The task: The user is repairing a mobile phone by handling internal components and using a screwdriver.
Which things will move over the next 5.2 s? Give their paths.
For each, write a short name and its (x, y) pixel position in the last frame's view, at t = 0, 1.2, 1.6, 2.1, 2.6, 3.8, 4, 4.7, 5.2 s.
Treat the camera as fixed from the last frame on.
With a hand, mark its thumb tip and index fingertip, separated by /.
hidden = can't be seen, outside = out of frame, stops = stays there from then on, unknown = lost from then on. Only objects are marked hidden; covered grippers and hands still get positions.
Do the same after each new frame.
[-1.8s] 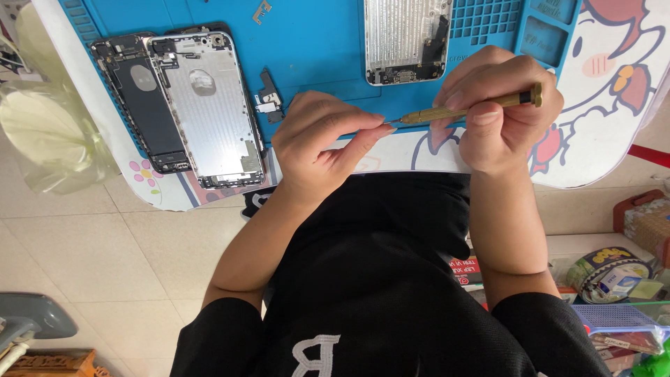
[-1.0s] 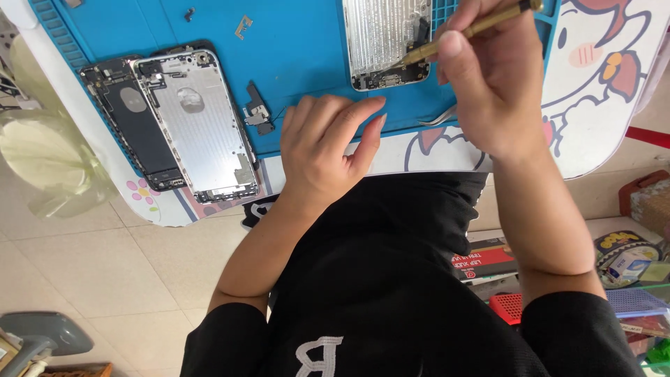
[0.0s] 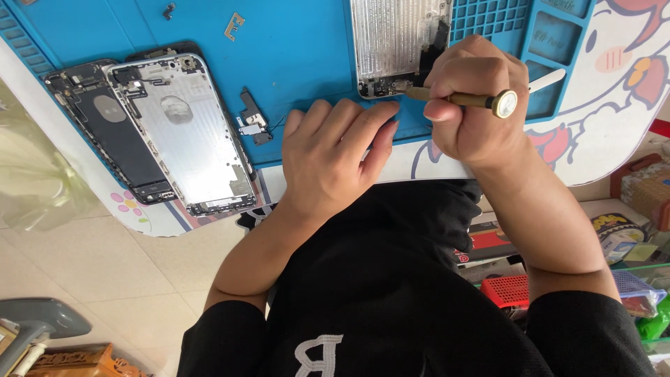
brass screwdriver with black band: (450, 97) (404, 111) (418, 103) (421, 104) (423, 114) (528, 28) (510, 21) (471, 10) (471, 10)
left hand: (393, 120)/(393, 105) (392, 132)/(385, 115) (391, 131)/(388, 117) (392, 131)/(389, 121) (394, 135)/(391, 124) (395, 137)/(392, 131) (396, 134)/(394, 128) (323, 153)/(307, 147) (252, 147)/(234, 145)
right hand: (415, 115)/(449, 78) (405, 131)/(457, 115) (425, 120)/(472, 104) (433, 120)/(477, 110) (413, 127)/(472, 116) (529, 39)/(530, 13) (491, 60)/(492, 41) (477, 64)/(468, 50) (475, 63)/(465, 53)

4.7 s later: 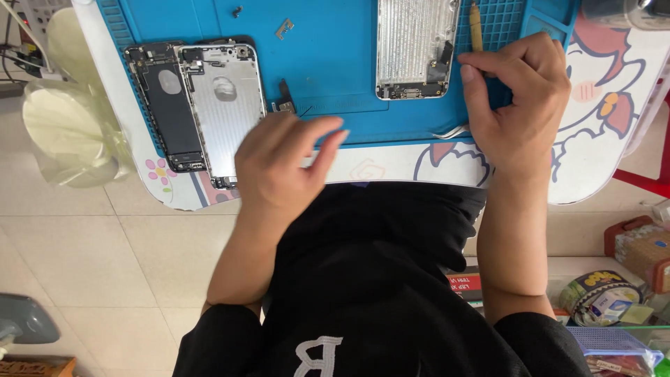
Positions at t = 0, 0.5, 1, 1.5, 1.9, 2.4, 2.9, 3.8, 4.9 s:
black loudspeaker module: (285, 101) (283, 108) (285, 107) (286, 107) (285, 107) (287, 108) (288, 109) (289, 115) (294, 116)
small antenna flex with wire: (285, 108) (283, 115) (286, 115) (287, 115) (286, 116) (288, 115) (288, 115) (288, 121) (291, 121)
silver phone housing with logo patch: (223, 113) (223, 113) (216, 99) (218, 97) (219, 97) (217, 91) (217, 92) (217, 96) (221, 98)
left hand: (344, 134)/(333, 124) (284, 125)/(271, 119) (287, 120)/(269, 118) (288, 122)/(270, 118) (287, 119)/(269, 119) (287, 119)/(269, 116) (285, 119)/(268, 117) (288, 127)/(272, 122) (280, 126)/(279, 123)

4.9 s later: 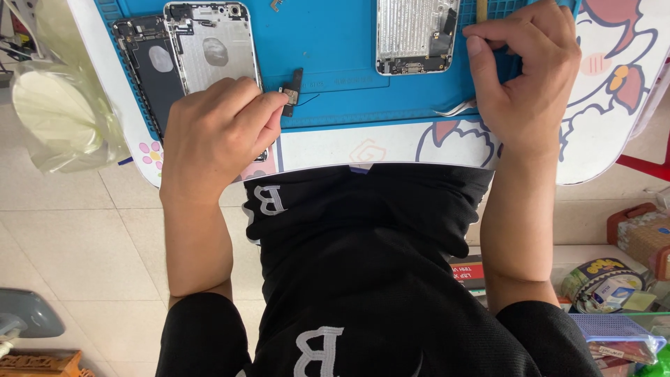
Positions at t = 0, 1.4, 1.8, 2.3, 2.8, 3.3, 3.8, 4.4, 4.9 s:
black loudspeaker module: (293, 93) (310, 96) stops
small antenna flex with wire: (290, 98) (306, 102) (304, 107) (304, 109) (305, 112) (301, 116) (298, 119) (313, 154) (390, 202)
left hand: (278, 104)/(278, 100) (289, 105)/(291, 99) (281, 104)/(289, 97) (285, 108)/(291, 98) (285, 109)/(292, 101) (281, 119)/(290, 110) (287, 127)/(290, 121) (305, 154)/(313, 161) (383, 191)/(388, 202)
right hand: (487, 50)/(477, 39) (470, 71)/(458, 54) (340, 122)/(309, 95) (327, 131)/(311, 98) (327, 130)/(314, 97) (328, 133)/(312, 97) (335, 131)/(318, 99) (357, 137)/(343, 122) (397, 197)/(384, 186)

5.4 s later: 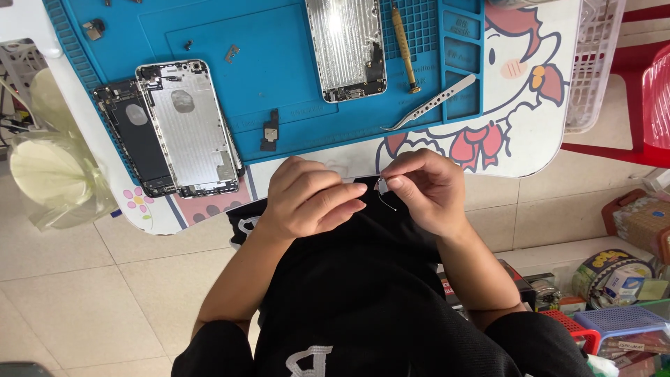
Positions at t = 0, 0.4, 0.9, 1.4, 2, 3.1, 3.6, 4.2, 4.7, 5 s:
black loudspeaker module: (270, 131) (270, 131) (270, 131) (270, 129) (272, 130) (326, 130) (403, 42) (384, 66) (376, 70) (380, 62)
small antenna flex with wire: (382, 188) (362, 193) (261, 160) (221, 131) stops
left hand: (368, 203)/(362, 188) (363, 199)/(353, 183) (263, 162)/(248, 143) (220, 134)/(176, 101) (242, 148)/(220, 125) (293, 165)/(291, 149) (346, 95)/(385, 54) (350, 94)/(372, 52) (360, 91)/(374, 51) (365, 91)/(378, 63)
right hand: (389, 180)/(390, 175) (368, 188)/(372, 182) (315, 190)/(318, 146) (274, 161)/(268, 100) (277, 152)/(273, 91) (343, 130)/(363, 93) (417, 44)/outside (400, 64)/(438, 4) (385, 69)/(398, 33) (414, 46)/(402, 25)

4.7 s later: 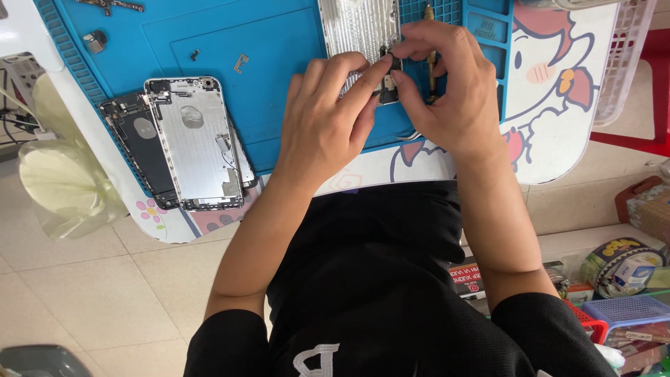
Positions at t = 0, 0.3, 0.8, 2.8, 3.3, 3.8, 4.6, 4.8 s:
black loudspeaker module: (390, 75) (396, 68) (397, 65) (393, 67) (394, 64) (394, 66) (390, 50) (389, 49)
left hand: (373, 97)/(389, 57) (378, 98)/(393, 69) (384, 110)/(392, 84) (380, 118)/(385, 81) (381, 115)/(387, 79) (380, 115)/(383, 83) (373, 112)/(378, 78) (372, 112)/(380, 74)
right hand: (400, 72)/(416, 36) (432, 50)/(421, 29) (429, 48)/(422, 25) unknown

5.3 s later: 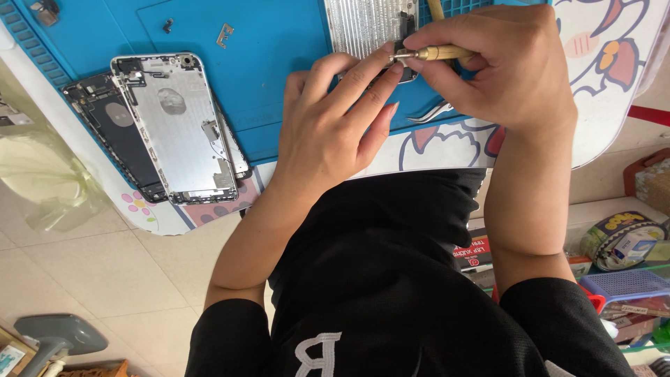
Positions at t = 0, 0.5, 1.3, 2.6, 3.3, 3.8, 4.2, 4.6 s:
brass screwdriver with blue band: (450, 52) (476, 18) (433, 86) (408, 111) (375, 129) (389, 147) (372, 148) (363, 149)
black loudspeaker module: (406, 34) (402, 53) stops
left hand: (387, 106)/(396, 64) (314, 155)/(310, 114) (385, 139)/(387, 100) (328, 182)/(323, 167) (298, 203)/(309, 197) (328, 194)/(329, 187) (338, 190)/(327, 180) (337, 187)/(326, 178)
right hand: (423, 59)/(426, 44) (442, 41)/(448, 33) (398, 74)/(413, 55) (392, 102)/(403, 101) (356, 130)/(366, 106) (374, 146)/(390, 134) (363, 141)/(363, 131) (353, 143)/(345, 132)

